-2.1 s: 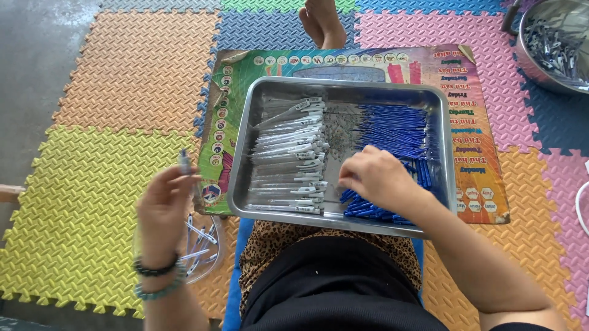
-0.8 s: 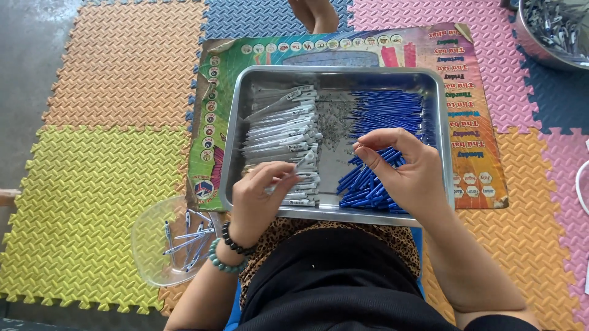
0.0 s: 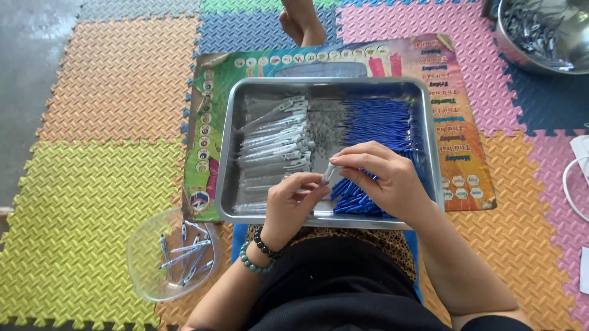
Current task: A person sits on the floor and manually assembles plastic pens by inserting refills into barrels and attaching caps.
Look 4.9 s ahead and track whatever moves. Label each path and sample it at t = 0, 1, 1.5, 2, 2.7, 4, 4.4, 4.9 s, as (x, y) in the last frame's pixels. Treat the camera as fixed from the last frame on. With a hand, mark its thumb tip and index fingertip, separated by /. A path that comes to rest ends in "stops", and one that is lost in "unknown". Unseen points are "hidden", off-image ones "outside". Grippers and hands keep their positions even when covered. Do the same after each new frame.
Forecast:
clear and white pen barrel: (326, 178) (312, 175) (320, 181) (333, 184) (334, 186) (318, 176) (320, 178) (320, 169)
thin blue ink refill: hidden (376, 136) (369, 139) (371, 150) (360, 155) hidden hidden hidden
left hand: (329, 188)/(323, 177) (313, 181)/(312, 158) (322, 191)/(314, 154) (330, 194)/(338, 172) (331, 195)/(338, 175) (318, 189)/(319, 161) (317, 190)/(322, 163) (313, 183)/(318, 162)
right hand: (340, 168)/(335, 164) (384, 142)/(385, 138) (376, 136)/(377, 123) (384, 144)/(410, 123) (368, 151)/(382, 129) (344, 153)/(339, 150) (336, 146)/(331, 140) (335, 146)/(334, 145)

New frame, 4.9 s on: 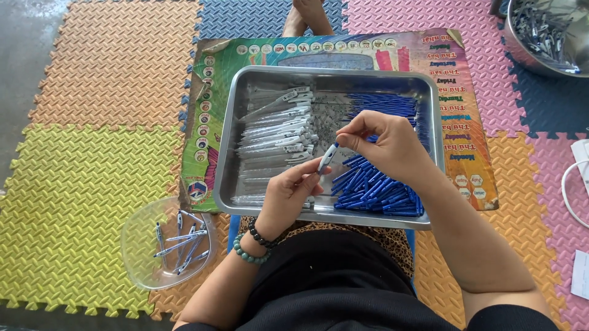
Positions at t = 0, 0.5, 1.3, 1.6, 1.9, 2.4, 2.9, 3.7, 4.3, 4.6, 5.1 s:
clear and white pen barrel: (325, 162) (325, 162) (142, 208) hidden hidden hidden hidden hidden hidden hidden hidden
clear and white pen barrel: hidden hidden hidden hidden hidden (304, 153) (322, 167) (314, 164) (316, 164) (321, 167) (321, 167)
thin blue ink refill: hidden hidden hidden hidden hidden hidden hidden hidden (351, 137) (356, 140) (329, 150)
left hand: (317, 176)/(323, 155) (316, 175)/(321, 157) (139, 225)/(141, 214) (170, 170)/(162, 153) (272, 150)/(279, 137) (304, 168)/(303, 155) (322, 183)/(320, 169) (317, 179)/(317, 168) (317, 178)/(317, 167) (320, 183)/(321, 171) (320, 184)/(321, 170)
right hand: (342, 139)/(340, 137) (344, 141)/(338, 144) (337, 163)/(340, 160) (335, 161)/(339, 158) (343, 145)/(338, 139) (347, 138)/(348, 126) (336, 152)/(337, 144) (386, 130)/(386, 131) (379, 130)/(374, 127) (381, 123)/(379, 123) (350, 147)/(335, 131)

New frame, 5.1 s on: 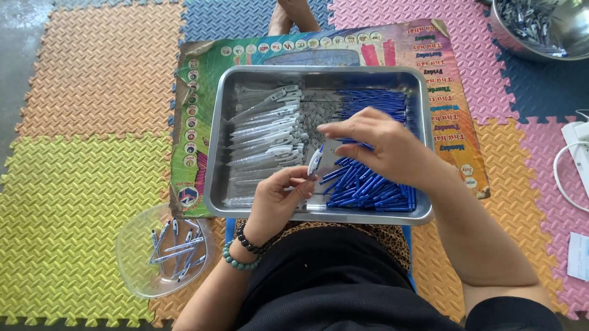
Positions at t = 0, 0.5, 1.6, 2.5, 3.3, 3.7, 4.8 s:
clear and white pen barrel: (313, 167) (302, 166) (314, 169) (320, 154) (325, 147) (324, 145) (320, 159)
thin blue ink refill: (320, 150) (304, 143) (355, 103) (371, 94) (361, 93) (327, 142) hidden
blue pen plunger cap: hidden hidden (375, 99) (395, 94) (384, 89) (375, 99) (347, 128)
left hand: (312, 184)/(313, 170) (303, 179)/(302, 158) (311, 173)/(317, 141) (315, 171)/(319, 140) (317, 171)/(322, 138) (318, 169)/(321, 136) (311, 177)/(318, 154)
right hand: (339, 146)/(323, 131) (324, 184)/(330, 184) (383, 74)/(379, 75) (407, 68)/(407, 65) (387, 61)/(386, 60) (336, 117)/(331, 112) (344, 146)/(337, 120)

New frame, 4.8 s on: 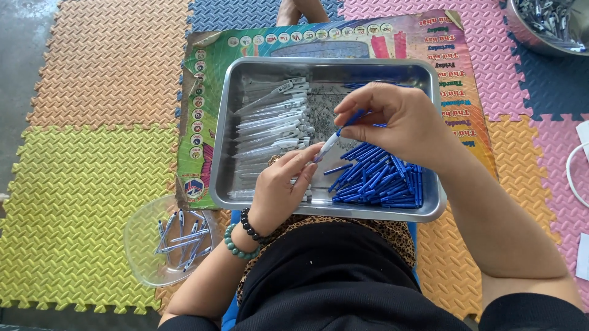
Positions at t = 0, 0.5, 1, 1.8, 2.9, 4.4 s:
clear and white pen barrel: (323, 152) (325, 158) (323, 162) (147, 209) hidden hidden
blue pen plunger cap: (351, 120) (338, 127) (332, 134) (162, 200) hidden hidden
clear and white pen barrel: hidden hidden hidden hidden (294, 143) (324, 160)
left hand: (314, 171)/(321, 147) (321, 177)/(320, 149) (319, 182)/(321, 156) (137, 221)/(141, 212) (292, 164)/(292, 150) (326, 183)/(327, 162)
right hand: (347, 138)/(340, 112) (347, 114)/(344, 108) (337, 130)/(333, 130) (343, 142)/(344, 141) (348, 116)/(347, 117) (371, 136)/(372, 134)

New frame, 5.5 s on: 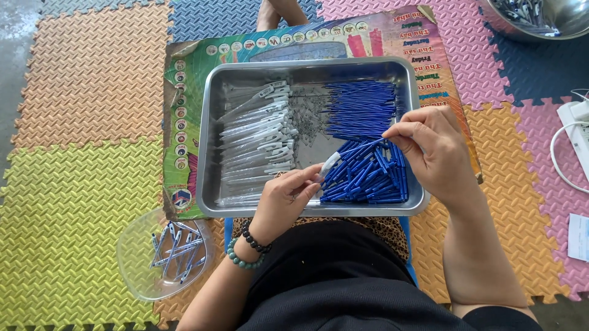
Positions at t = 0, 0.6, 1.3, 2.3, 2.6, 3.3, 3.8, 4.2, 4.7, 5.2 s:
clear and white pen barrel: (326, 169) (307, 158) (309, 158) (317, 164) (316, 163) (316, 161) (316, 160) (156, 176) hidden hidden
thin blue ink refill: (363, 148) (307, 165) (309, 165) hidden hidden hidden hidden hidden hidden hidden
blue pen plunger cap: hidden hidden (329, 134) (334, 138) (330, 134) (327, 138) (328, 139) (144, 165) hidden hidden
left hand: (319, 186)/(320, 160) (308, 181)/(305, 152) (309, 181)/(305, 152) (313, 184)/(312, 157) (313, 183)/(311, 156) (312, 184)/(312, 160) (311, 181)/(312, 161) (177, 191)/(165, 178) (135, 223)/(126, 214) (266, 173)/(269, 163)
right hand: (388, 132)/(386, 132) (330, 142)/(327, 140) (340, 135)/(338, 131) (339, 124)/(338, 119) (336, 122)/(333, 112) (333, 134)/(325, 133) (331, 139)/(324, 136) (323, 144)/(324, 144) (319, 145)/(325, 149) (324, 157)/(321, 152)

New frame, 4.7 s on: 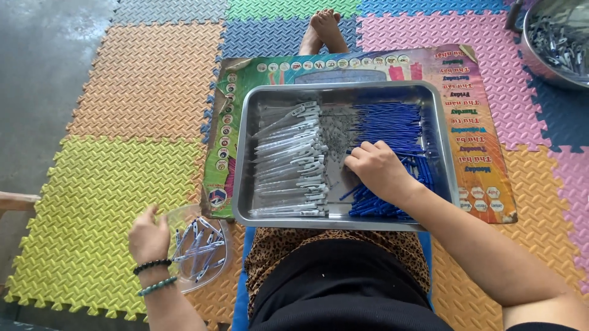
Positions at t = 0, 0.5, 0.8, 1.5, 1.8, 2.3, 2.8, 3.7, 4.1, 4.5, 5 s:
clear and white pen barrel: hidden hidden hidden hidden hidden hidden hidden (336, 172) (347, 185) (335, 180) (320, 179)
left hand: (164, 215)/(158, 206) (298, 180)/(302, 171) (301, 178)/(305, 171) (303, 182)/(304, 164) (303, 181)/(303, 164) (302, 181)/(303, 165) (297, 183)/(300, 174) (338, 179)/(339, 163) (349, 192)/(351, 173) (334, 185)/(338, 168) (320, 182)/(320, 162)
right hand: (349, 160)/(354, 164) (353, 171)/(351, 167) (352, 197)/(347, 190) (352, 203)/(348, 192) (351, 203)/(347, 192) (351, 204)/(347, 194) (356, 209)/(353, 197) (381, 170)/(384, 157) (361, 173)/(360, 162) (384, 151)/(376, 146) (405, 157)/(409, 155)

